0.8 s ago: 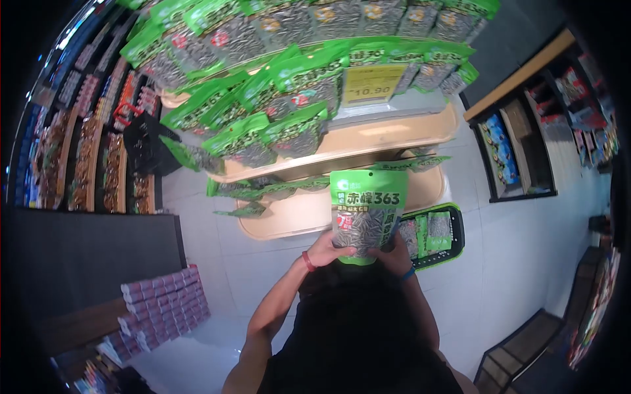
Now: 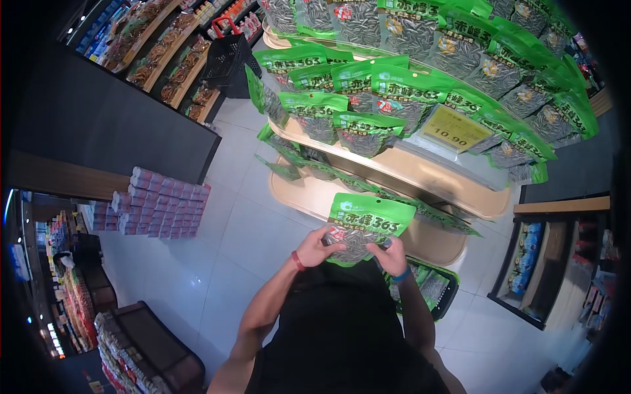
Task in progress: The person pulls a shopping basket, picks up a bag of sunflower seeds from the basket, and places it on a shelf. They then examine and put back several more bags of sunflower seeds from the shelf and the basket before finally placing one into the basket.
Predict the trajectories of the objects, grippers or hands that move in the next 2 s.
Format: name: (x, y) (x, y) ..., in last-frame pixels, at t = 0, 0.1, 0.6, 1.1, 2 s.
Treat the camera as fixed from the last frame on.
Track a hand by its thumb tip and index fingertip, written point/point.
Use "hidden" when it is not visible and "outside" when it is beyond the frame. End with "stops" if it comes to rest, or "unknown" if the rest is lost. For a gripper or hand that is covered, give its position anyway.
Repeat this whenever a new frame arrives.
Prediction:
green bag of sunflower seeds: (365, 228) (359, 226) (339, 228) (305, 210) (302, 182)
left hand: (345, 248)/(345, 231) (339, 248)/(339, 233) (320, 227)/(326, 219) (288, 205)/(295, 196) (264, 182)/(267, 176)
right hand: (368, 246)/(369, 235) (364, 245)/(364, 234) (346, 241)/(348, 219) (312, 223)/(317, 205) (315, 187)/(318, 182)

